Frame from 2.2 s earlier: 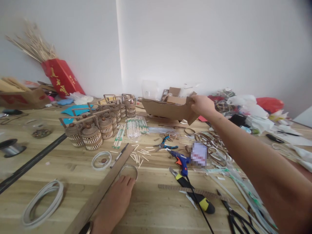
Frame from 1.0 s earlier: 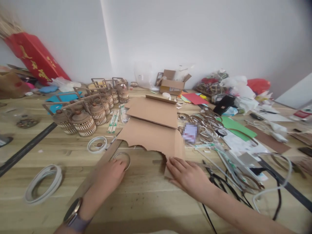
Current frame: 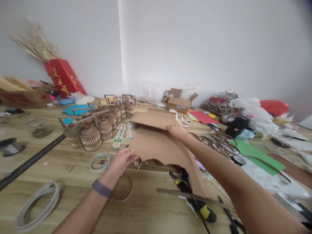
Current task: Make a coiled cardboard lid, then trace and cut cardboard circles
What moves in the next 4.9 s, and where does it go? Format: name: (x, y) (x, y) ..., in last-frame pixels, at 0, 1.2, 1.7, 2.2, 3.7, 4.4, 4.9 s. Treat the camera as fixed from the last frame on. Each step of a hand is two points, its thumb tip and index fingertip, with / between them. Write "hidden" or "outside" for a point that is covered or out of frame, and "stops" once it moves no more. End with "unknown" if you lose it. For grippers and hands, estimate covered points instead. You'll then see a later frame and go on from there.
large cardboard sheet with scalloped cut edge: (158, 143) (158, 150) (158, 153) (141, 144) (160, 145) (153, 166) (144, 167)
folded rectangular cardboard piece: (155, 120) (156, 123) (160, 120) (196, 168) (184, 109) (175, 107) hidden
left hand: (135, 148)/(136, 148) (138, 160)/(137, 160) (150, 136)/(149, 132) (151, 134)/(153, 130) (145, 139)/(144, 135) (124, 137)/(124, 130) (107, 139)/(108, 131)
right hand: (169, 134)/(169, 129) (167, 136)/(167, 131) (183, 125)/(180, 123) (258, 191)/(232, 167) (214, 128)/(205, 118) (180, 117)/(181, 112) unknown

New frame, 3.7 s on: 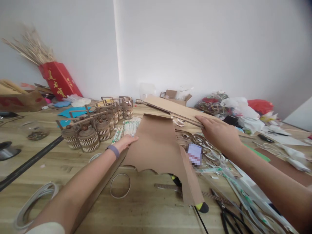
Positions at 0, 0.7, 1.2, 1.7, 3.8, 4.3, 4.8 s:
large cardboard sheet with scalloped cut edge: (157, 144) (148, 164) (139, 166) (150, 115) (159, 191) (174, 182) (141, 170)
folded rectangular cardboard piece: (178, 110) (169, 108) hidden hidden (173, 128) stops
thin cardboard ring: (120, 185) (120, 185) (120, 185) (120, 185) hidden hidden (199, 154)
left hand: (142, 138)/(141, 135) (122, 136)/(122, 130) (106, 138)/(106, 131) (100, 101)/(106, 98) (104, 177)/(104, 161) (104, 164)/(104, 139) (118, 173)/(119, 163)
right hand: (204, 126)/(196, 117) (175, 117)/(175, 112) unknown

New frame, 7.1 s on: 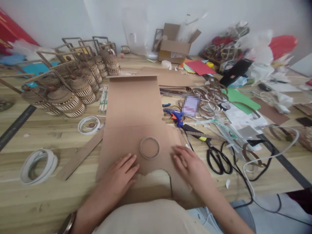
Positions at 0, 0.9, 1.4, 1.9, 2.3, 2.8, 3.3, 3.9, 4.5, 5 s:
thin cardboard ring: (150, 148) (150, 148) (150, 148) (150, 148) (153, 150) (136, 157) (121, 163) (128, 157) (96, 168) (93, 170)
left hand: (132, 175)/(138, 166) (133, 176)/(135, 165) (133, 174)/(137, 165) (138, 172)/(147, 164) (121, 180)/(123, 166) (114, 177)/(116, 161) (108, 177)/(108, 160) (46, 159)/(49, 161) (93, 131)/(96, 131) (89, 130)/(89, 133)
right hand: (176, 155)/(172, 148) (188, 168)/(177, 150) (188, 158)/(187, 148) (186, 151)/(185, 141) (153, 154)/(153, 136) (138, 162)/(136, 143) (123, 170)/(116, 150) (129, 163)/(123, 145) (104, 184)/(100, 161) (127, 175)/(127, 157)

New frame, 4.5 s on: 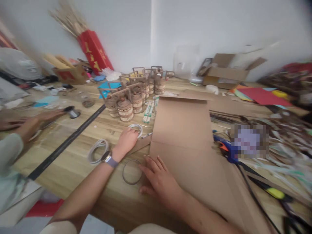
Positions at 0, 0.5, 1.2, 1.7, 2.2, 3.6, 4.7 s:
white coiled ring: (135, 131) (133, 128) (175, 174) (176, 182) (169, 180) (169, 176) (159, 180)
left hand: (136, 137)/(137, 138) (134, 135)/(133, 137) (162, 181)/(168, 185) (147, 189)/(153, 175) (149, 193)/(154, 177) (154, 196)/(150, 200) (150, 193)/(153, 168)
right hand: (138, 193)/(138, 167) (161, 195)/(162, 175) (181, 169)/(177, 164) (183, 173)/(178, 172) (173, 169)/(169, 170) (175, 167)/(170, 166) (170, 174)/(165, 172)

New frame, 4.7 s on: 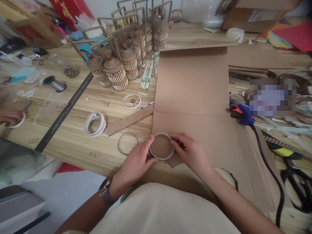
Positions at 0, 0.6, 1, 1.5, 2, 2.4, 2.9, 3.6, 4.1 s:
left hand: (153, 157)/(155, 136) (156, 156)/(154, 135) (157, 156)/(161, 138) (163, 158)/(167, 135) (153, 154)/(165, 133) (152, 156)/(163, 133) (156, 159)/(163, 133) (155, 156)/(157, 122) (155, 154)/(157, 122)

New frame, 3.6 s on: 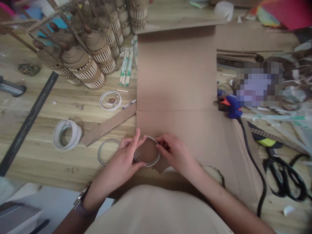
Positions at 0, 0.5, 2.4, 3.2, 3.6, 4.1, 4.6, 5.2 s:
black and clear pen: (130, 104) (130, 104) (130, 104) (120, 53) (205, 147) (181, 162) (168, 154) (165, 151)
left hand: (142, 161)/(139, 127) (142, 159)/(139, 126) (142, 164)/(147, 134) (145, 163)/(147, 134) (146, 163)/(145, 127) (146, 162)/(144, 127) (146, 161)/(142, 126) (147, 162)/(142, 126)

